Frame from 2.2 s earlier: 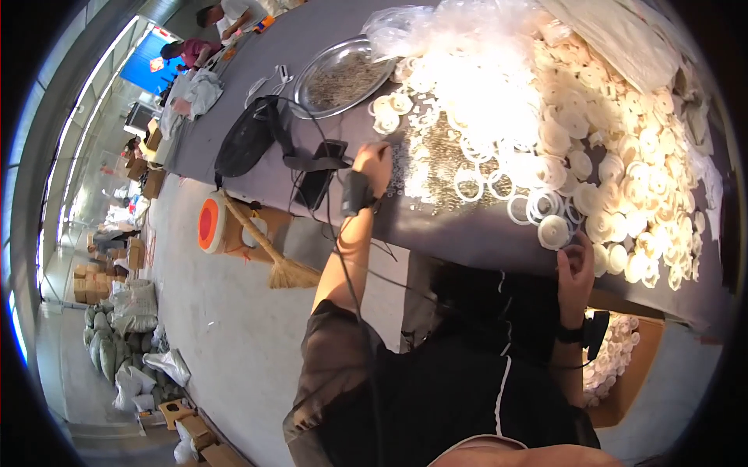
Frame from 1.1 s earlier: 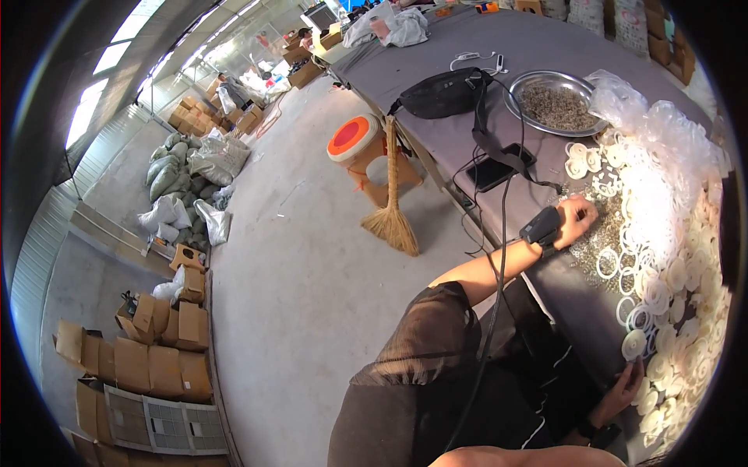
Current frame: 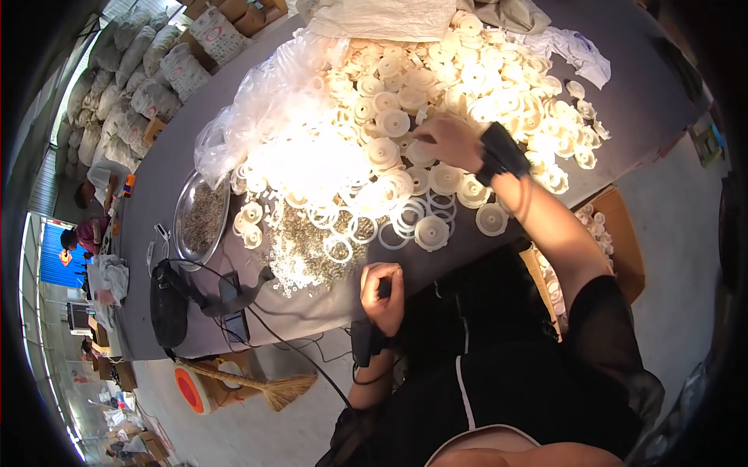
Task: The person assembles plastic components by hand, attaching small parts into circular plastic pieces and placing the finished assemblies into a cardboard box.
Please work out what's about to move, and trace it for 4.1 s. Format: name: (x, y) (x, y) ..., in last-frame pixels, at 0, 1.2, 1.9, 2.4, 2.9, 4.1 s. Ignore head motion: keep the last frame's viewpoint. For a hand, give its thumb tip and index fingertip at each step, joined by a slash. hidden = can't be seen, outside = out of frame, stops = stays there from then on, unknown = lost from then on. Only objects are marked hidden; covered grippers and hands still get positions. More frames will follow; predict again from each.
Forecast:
white round plastic cap: (422, 152) (408, 149) (421, 222) (432, 211) (414, 227) (387, 253)
left hand: (398, 271)/(395, 269) (361, 265)/(359, 260) (262, 221)/(254, 216) (278, 202)/(274, 205) (397, 230)/(393, 228) (381, 266)/(370, 265)
right hand: (422, 143)/(423, 134) (411, 134)/(407, 125) (423, 209)/(410, 196) (435, 202)/(424, 186) (409, 214)/(400, 200) (406, 264)/(403, 250)

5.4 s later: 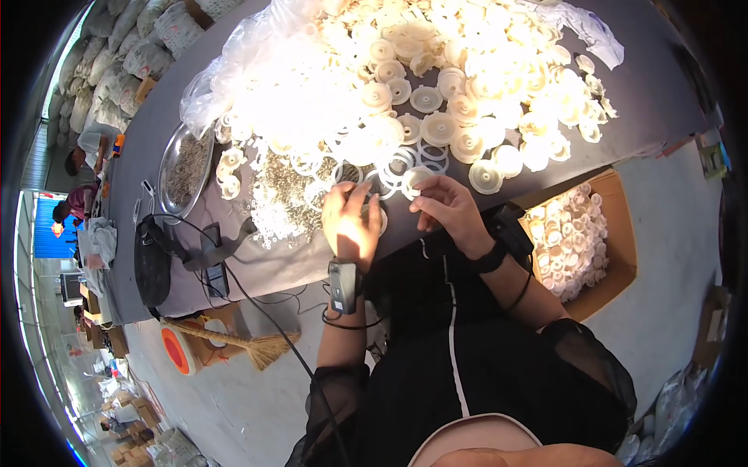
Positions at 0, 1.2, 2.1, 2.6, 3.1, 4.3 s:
white round plastic cap: (376, 219) (369, 221) (373, 222) (378, 224) (385, 231) (372, 256)
small white plastic pin: (414, 200) (385, 217) (376, 230) hidden hidden hidden
left hand: (371, 198)/(363, 186) (369, 222)/(362, 209) (374, 228)/(366, 208) (374, 235)/(370, 215) (379, 241)/(376, 218) (330, 241)/(327, 238)
right hand: (421, 199)/(416, 189) (390, 225)/(381, 212) (384, 237)/(380, 232) (392, 226)/(391, 201) (390, 237)/(386, 221) (380, 253)/(379, 241)

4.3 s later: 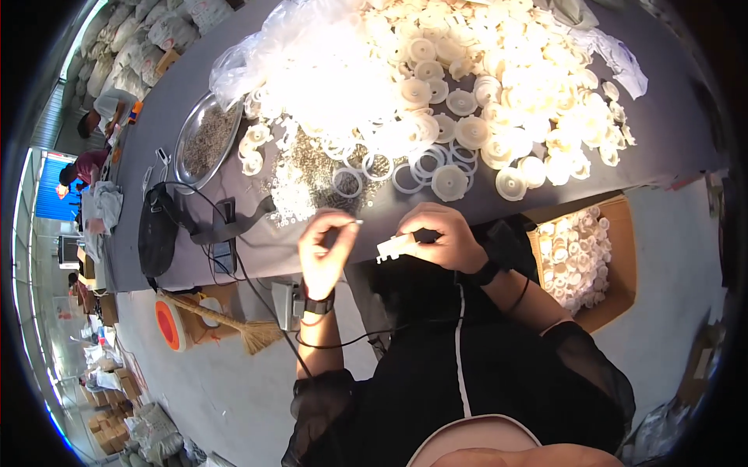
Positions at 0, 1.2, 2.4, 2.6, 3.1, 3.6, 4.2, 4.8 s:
white round plastic cap: (396, 246) (403, 256) (422, 244) (422, 236) (417, 232) (420, 236) (465, 153) (465, 153)
left hand: (354, 227)/(352, 223) (399, 266)/(396, 244) (425, 257)/(415, 248) (420, 247)/(415, 238) (415, 237)/(410, 229) (416, 241)/(417, 226) (287, 209)/(281, 201) (263, 194)/(259, 197)
right hand: (404, 244)/(405, 232) (419, 246)/(418, 241) (433, 233)/(436, 222) (433, 227)/(437, 213) (425, 225)/(424, 212) (428, 235)/(429, 222) (487, 162)/(492, 138) (448, 187)/(442, 177)

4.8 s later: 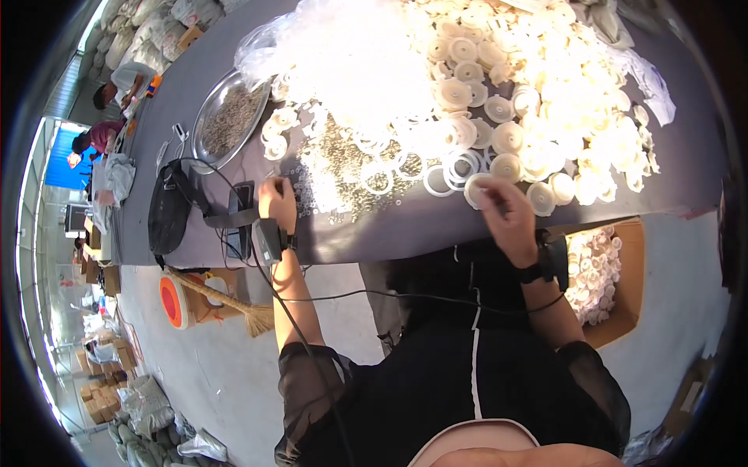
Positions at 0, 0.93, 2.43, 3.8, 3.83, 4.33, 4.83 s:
small white plastic pin: hidden hidden hidden (403, 199) (410, 199) (433, 218) (443, 216)
left hand: (286, 179)/(282, 182) (391, 219)/(389, 216) (396, 222)/(392, 216) (406, 202)/(402, 194) (412, 203)/(408, 195) (427, 220)/(426, 210) (430, 216)/(430, 210)
right hand: (483, 195)/(479, 185) (365, 147)/(357, 140) (315, 147)/(319, 134) (413, 202)/(410, 201) (418, 204)/(415, 202) (445, 222)/(443, 217) (450, 224)/(448, 215)

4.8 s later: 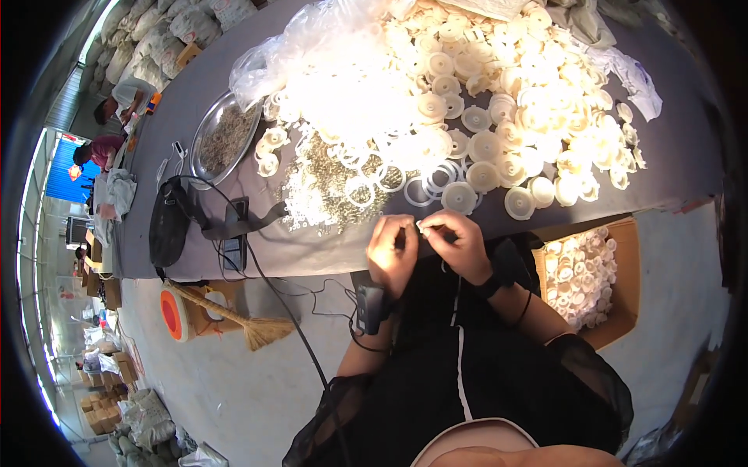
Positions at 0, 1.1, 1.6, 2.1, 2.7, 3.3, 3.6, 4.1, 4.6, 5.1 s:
white round plastic cap: hidden hidden hidden hidden hidden hidden hidden (434, 82) (469, 179) (460, 214)
small white plastic pin: (420, 225) (415, 216) (414, 222) (415, 224) (415, 215) (449, 204) (492, 189) (504, 179) hidden hidden
small metal spring: hidden hidden (333, 194) (365, 201) (406, 211) (443, 200) hidden hidden hidden hidden
left hand: (408, 225)/(408, 220) (355, 213)/(349, 206) (334, 196)/(331, 190) (374, 203)/(369, 193) (402, 219)/(400, 209) (439, 208)/(441, 196) (465, 138)/(474, 128) (435, 104)/(442, 95) (460, 192)/(457, 173) (445, 227)/(443, 208)
right hand: (426, 232)/(424, 224) (422, 218)/(419, 214) (421, 225)/(419, 220) (422, 225)/(422, 222) (426, 217)/(419, 212) (456, 212)/(449, 203) (498, 198)/(495, 189) (508, 188)/(506, 178) (477, 201)/(475, 189) (464, 227)/(481, 189)

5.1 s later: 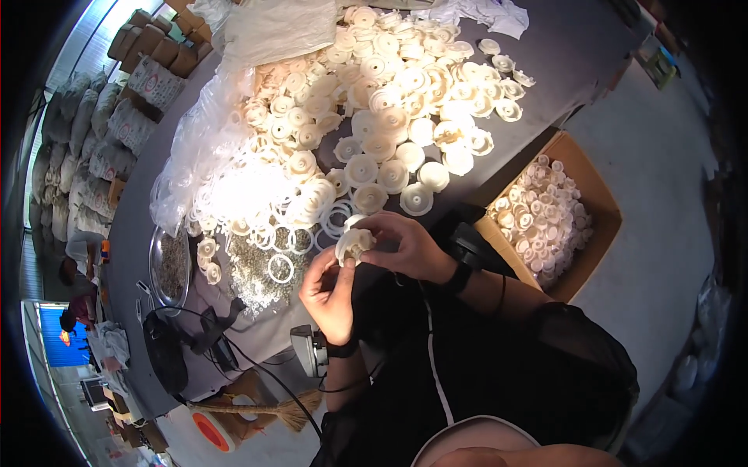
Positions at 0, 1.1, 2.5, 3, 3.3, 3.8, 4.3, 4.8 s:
white round plastic cap: (354, 245) (356, 268) (345, 314) (346, 310) (350, 314) (357, 321) (382, 191) (390, 175)
left hand: (349, 262)/(338, 248) (305, 292)/(300, 289) (328, 310)/(329, 304) (333, 317)/(322, 300) (351, 329)/(334, 310) (362, 335)/(339, 318) (354, 294)/(344, 280) (254, 279)/(247, 274)
right hand: (362, 255)/(360, 214) (353, 267)/(344, 265) (349, 305)/(339, 304) (352, 305)/(342, 300) (355, 311)/(345, 303) (359, 316)/(351, 309) (381, 194)/(383, 184) (398, 175)/(392, 156)

